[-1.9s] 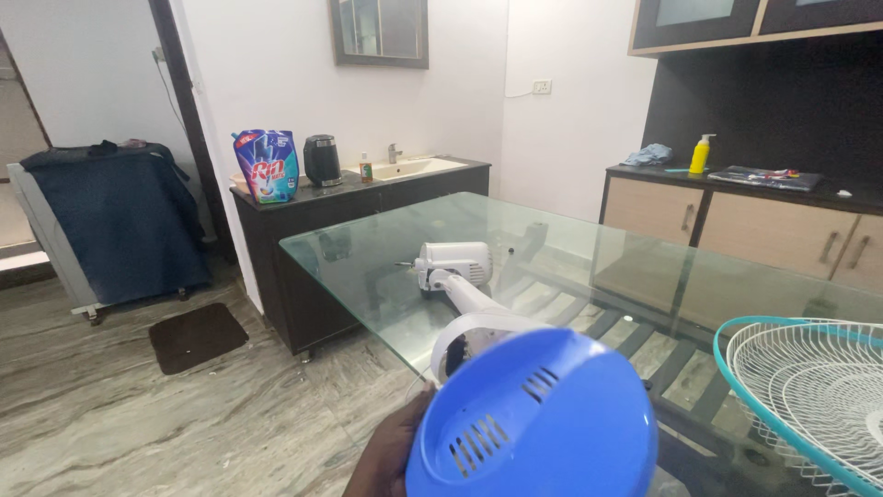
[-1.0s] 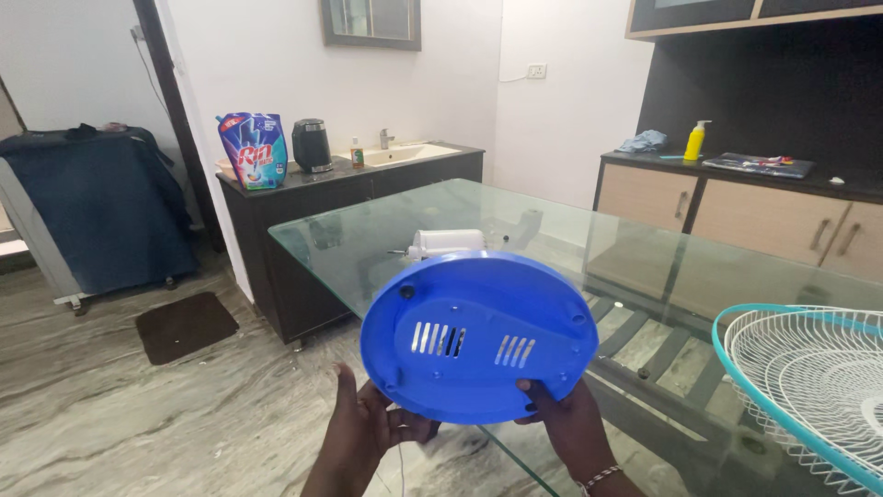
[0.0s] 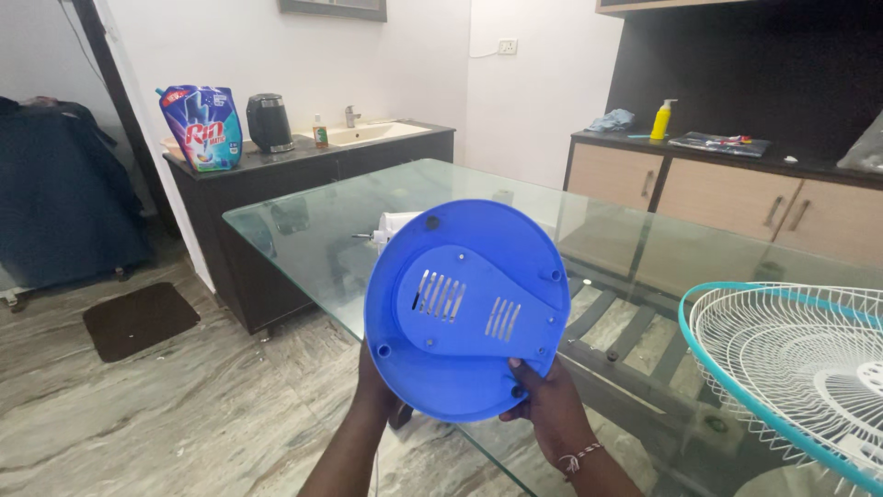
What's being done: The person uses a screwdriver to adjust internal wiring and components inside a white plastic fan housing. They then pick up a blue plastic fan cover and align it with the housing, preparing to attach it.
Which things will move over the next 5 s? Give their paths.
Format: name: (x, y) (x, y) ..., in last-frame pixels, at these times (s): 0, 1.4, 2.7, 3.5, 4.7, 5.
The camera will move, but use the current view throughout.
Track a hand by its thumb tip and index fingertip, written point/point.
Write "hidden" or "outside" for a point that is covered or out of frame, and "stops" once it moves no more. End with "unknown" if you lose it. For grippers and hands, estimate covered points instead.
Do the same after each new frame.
blue plastic fan base cover: (466, 311) (405, 239) (423, 262) (427, 270) (429, 286) (428, 287)
left hand: (413, 327)/(408, 303) (265, 240)/(344, 217) (353, 261)/(368, 254) (367, 271)/(371, 259) (385, 285)/(385, 273) (383, 284)/(383, 269)
right hand: (513, 358)/(510, 359) (466, 261)/(471, 255) (499, 288)/(503, 246) (497, 261)/(489, 251) (497, 272)/(491, 260) (497, 273)/(491, 262)

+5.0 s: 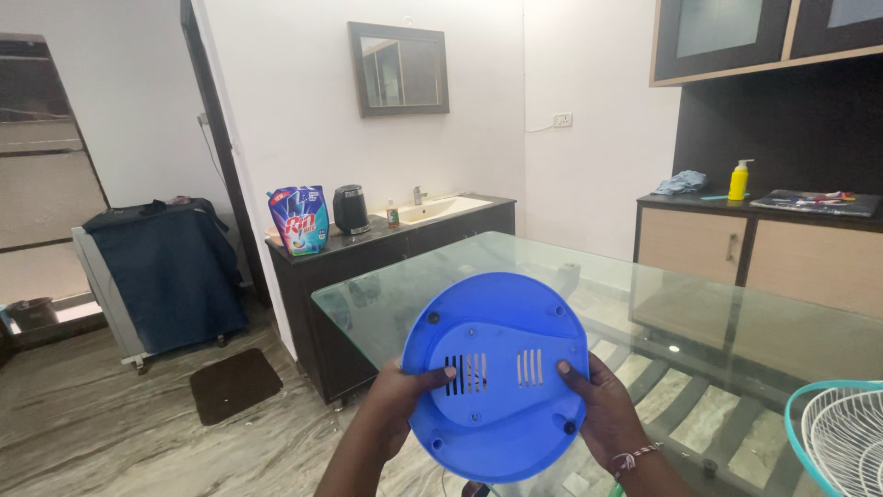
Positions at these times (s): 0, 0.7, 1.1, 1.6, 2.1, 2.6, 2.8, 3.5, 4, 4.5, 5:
blue plastic fan base cover: (494, 377) (500, 383) (500, 390) (497, 389) (508, 392) (509, 396) (511, 398) (512, 397) (516, 398) (522, 406) (538, 406)
white plastic fan housing with motor: hidden hidden hidden (456, 309) (468, 312) (469, 314) (471, 316) (474, 316) (477, 314) (475, 319) (479, 334)
small metal screw: hidden hidden hidden hidden hidden hidden hidden hidden (672, 435) (544, 409) (544, 416)
left hand: (452, 375)/(451, 358) (469, 363)/(427, 292) (471, 370)/(466, 342) (471, 371)/(466, 346) (483, 377)/(471, 355) (485, 382)/(469, 359) (485, 386)/(467, 363) (488, 385)/(472, 362) (490, 384)/(476, 360) (496, 392)/(481, 356) (509, 395)/(467, 320)
right hand: (563, 364)/(556, 350) (566, 370)/(561, 356) (568, 373)/(561, 359) (566, 375)/(564, 359) (701, 451)/(682, 426) (643, 452)/(639, 427) (640, 445)/(637, 437) (696, 453)/(701, 438) (678, 446)/(678, 426) (547, 412)/(553, 394) (545, 426)/(551, 407)

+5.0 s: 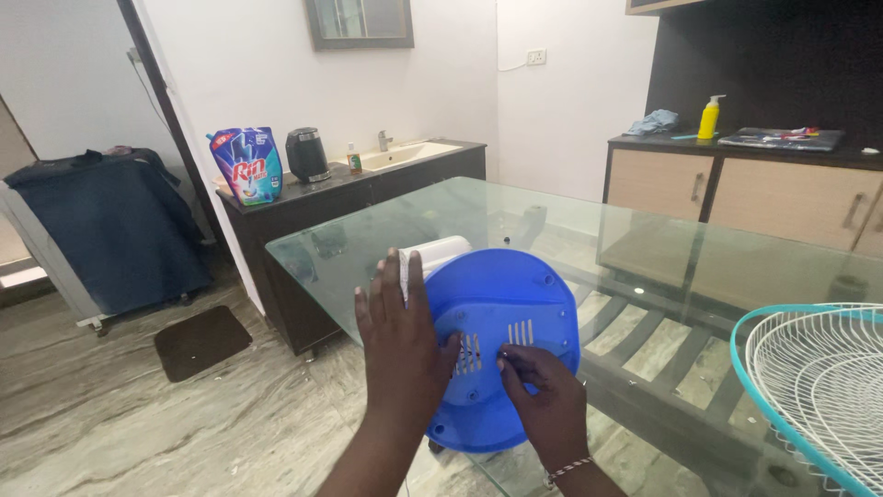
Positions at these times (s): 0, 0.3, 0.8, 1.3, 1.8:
left hand: (460, 335)/(411, 256) (500, 384)/(503, 344) (500, 368)/(498, 352) stops
right hand: (501, 365)/(507, 345) (503, 371)/(508, 351) (520, 360)/(517, 345) (528, 351)/(525, 340) (519, 365)/(515, 355)

